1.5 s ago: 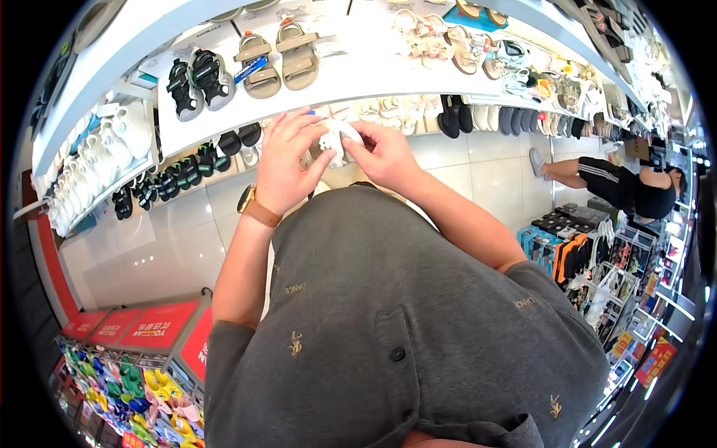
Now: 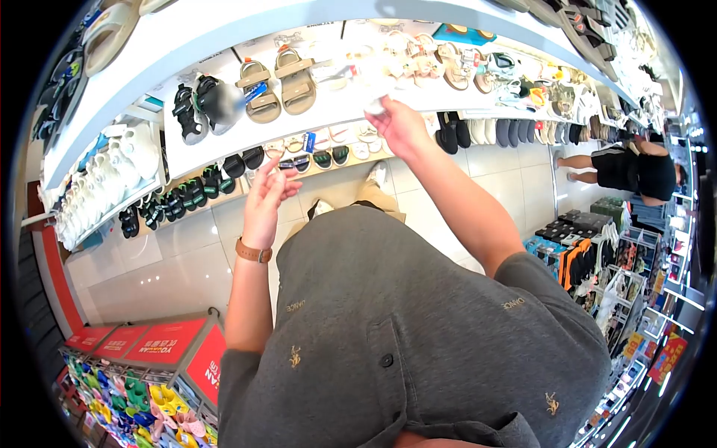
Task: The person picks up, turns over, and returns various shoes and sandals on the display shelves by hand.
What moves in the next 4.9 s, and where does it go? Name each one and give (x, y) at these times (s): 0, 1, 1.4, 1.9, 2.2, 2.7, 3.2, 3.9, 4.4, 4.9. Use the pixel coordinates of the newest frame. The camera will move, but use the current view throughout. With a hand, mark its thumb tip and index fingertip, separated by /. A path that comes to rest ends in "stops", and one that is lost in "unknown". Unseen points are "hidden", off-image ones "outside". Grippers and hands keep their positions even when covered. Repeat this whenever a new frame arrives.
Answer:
white strap sandal: (371, 82) (363, 62) stops
white strap sandal: (333, 67) (325, 59) (324, 146) (313, 179) (306, 189) (304, 189) (296, 188) (303, 176) (314, 183) (322, 174)
left hand: (279, 176)/(279, 158) (286, 207)/(288, 193) (293, 187)/(275, 161) (313, 199)/(300, 157) (306, 207)/(305, 172) (296, 188)/(297, 176) (270, 169)/(280, 163) (305, 194)/(300, 165) (308, 178)/(309, 168) (334, 195)/(330, 169)
right hand: (383, 97)/(374, 96) (338, 74)/(331, 77) (359, 146)/(354, 146) (348, 158)/(345, 172) (338, 162)/(341, 175) (331, 167)/(335, 173) (324, 164)/(328, 175) (328, 157)/(327, 162) (327, 167)/(330, 168) (335, 155)/(330, 164)

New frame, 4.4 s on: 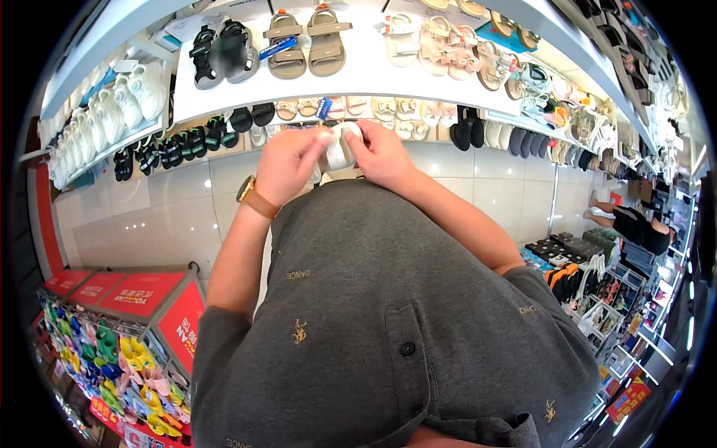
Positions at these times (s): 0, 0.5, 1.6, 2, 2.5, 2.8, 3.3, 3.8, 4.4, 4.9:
white strap sandal: (334, 149) (343, 142) (342, 139) (357, 135) (383, 97) (377, 61) (370, 36) stops
tan strap sandal: (325, 43) (325, 43) (325, 43) (325, 43) (325, 43) (325, 43) (325, 43) (326, 45) (232, 173) (249, 146)
left hand: (327, 143)/(329, 132) (351, 166)/(353, 138) (333, 166)/(316, 120) (335, 139)/(327, 116) (345, 146)/(332, 126) (330, 181)/(322, 163) (259, 212)/(259, 194) (197, 248)/(203, 233) (204, 178)/(199, 154) (222, 176)/(190, 141)
right hand: (347, 135)/(349, 138) (358, 125)/(350, 133) (374, 130)/(363, 114) (399, 120)/(389, 102) (412, 113)/(401, 110) (389, 84)/(383, 83) (351, 78)/(346, 81) (327, 66)/(321, 66) (267, 175)/(265, 172) (280, 142)/(277, 141)

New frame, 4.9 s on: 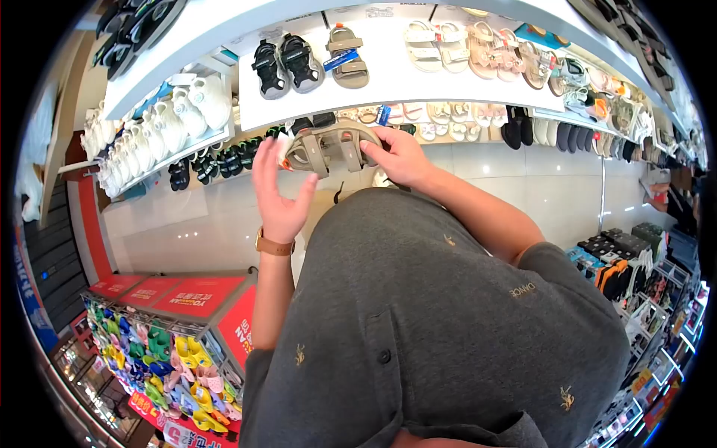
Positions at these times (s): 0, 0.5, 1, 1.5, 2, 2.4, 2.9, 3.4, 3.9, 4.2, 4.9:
tan strap sandal: (333, 149) (350, 124) (351, 122) (353, 131) (363, 123) (361, 125) (362, 128) (366, 127) (391, 45) stops
left hand: (314, 176)/(282, 143) (337, 162)/(343, 153) (330, 151)/(333, 140) (326, 139)/(324, 122) (374, 159)/(374, 156) (356, 126)/(352, 114) (320, 156)/(307, 121) (327, 149)/(315, 120) (317, 156)/(317, 141) (314, 167)/(314, 154) (305, 159)/(308, 148)
right hand: (364, 145)/(359, 144) (377, 125)/(372, 124) (372, 122)/(368, 124) (372, 130)/(370, 129) (375, 121)/(374, 121) (369, 125)/(370, 127) (390, 115)/(381, 129) (397, 118)/(387, 128) (402, 65)/(395, 63) (395, 72)/(392, 68) (360, 74)/(354, 82)

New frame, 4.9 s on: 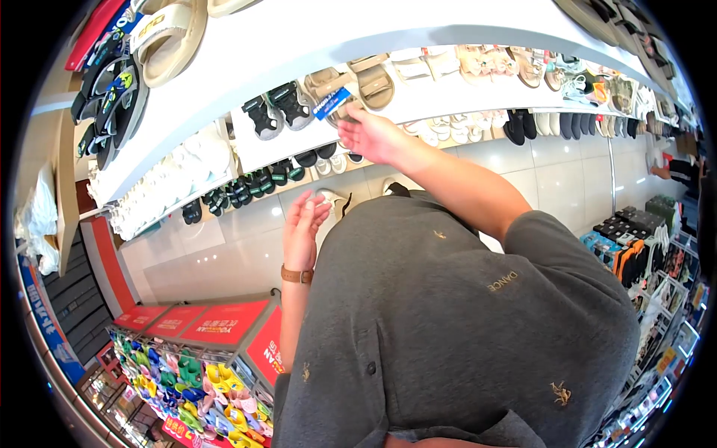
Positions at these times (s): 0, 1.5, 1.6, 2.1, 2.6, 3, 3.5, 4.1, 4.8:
tan sandal with blue tag: (335, 96) (337, 171) (338, 174) (341, 173) (344, 173) (344, 181) (341, 169) (337, 173) (327, 176)
left hand: (307, 204)/(309, 190) (314, 180)/(318, 175) (297, 176)/(307, 174) (334, 193)/(330, 171) (349, 184)/(347, 158) (317, 157)/(320, 149) (337, 194)/(325, 164) (299, 179)/(300, 165) (278, 192)/(287, 175)
right hand: (349, 108)/(344, 116) (356, 147)/(349, 148) (357, 149)/(348, 149) (361, 148)/(354, 150) (353, 156)/(349, 154) (352, 160)/(349, 162) (363, 143)/(356, 146) (360, 141)/(352, 147) (357, 150)/(345, 155)

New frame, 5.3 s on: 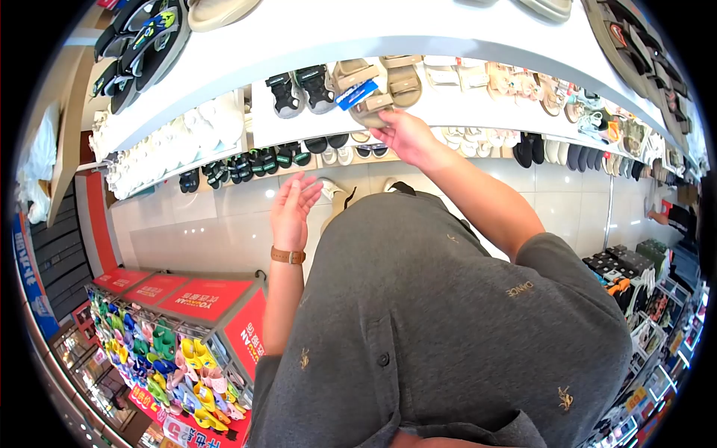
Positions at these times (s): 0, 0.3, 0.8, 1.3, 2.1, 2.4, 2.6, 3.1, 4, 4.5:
tan sandal with blue tag: (362, 92) (363, 82) (360, 75) stops
black sandal with grey toe: (285, 94) (285, 94) (285, 94) (275, 100) (221, 214) (219, 214) (217, 213) (211, 218) (207, 212) (209, 212)
left hand: (293, 182)/(303, 173) (297, 203)/(305, 196) (275, 209)/(283, 202) (223, 227)/(231, 221) (212, 229)/(206, 210) (214, 224)/(211, 205) (210, 224)/(209, 209) (191, 209)/(198, 201) (208, 226)/(194, 203) (206, 220)/(201, 208)
right hand: (382, 111)/(374, 110) (370, 90)/(365, 92) (298, 127)/(297, 137) (278, 116)/(283, 123) (243, 200)/(249, 206) (229, 208)/(235, 194) (228, 209)/(234, 194) (223, 212)/(230, 198) (219, 205)/(229, 190) (222, 198)/(229, 198)

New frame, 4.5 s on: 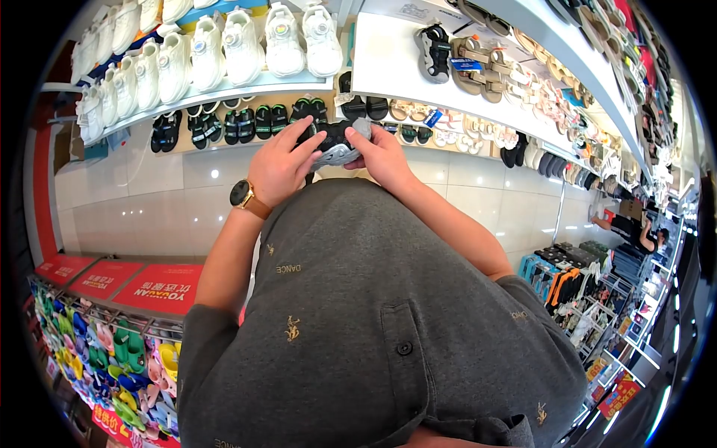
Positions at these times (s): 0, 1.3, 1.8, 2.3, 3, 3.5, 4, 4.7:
black sandal with grey toe: (334, 142) (330, 133) (392, 52) (394, 38) stops
black sandal with grey toe: (434, 54) (434, 54) (434, 54) (434, 54) (428, 87) (365, 118) (359, 118) (361, 128)
left hand: (315, 155)/(322, 134) (327, 159)/(299, 105) (313, 145)/(284, 108) (309, 158)/(284, 124) (319, 156)/(308, 124) (349, 143)/(349, 107) (340, 155)/(343, 147) (346, 136)/(348, 114)
right hand: (350, 130)/(345, 134) (354, 144)/(354, 115) (417, 71)/(405, 72) (408, 66)/(400, 72) (442, 108)/(437, 106) (386, 136)/(393, 112) (384, 129)/(386, 115) (381, 142)/(385, 126)

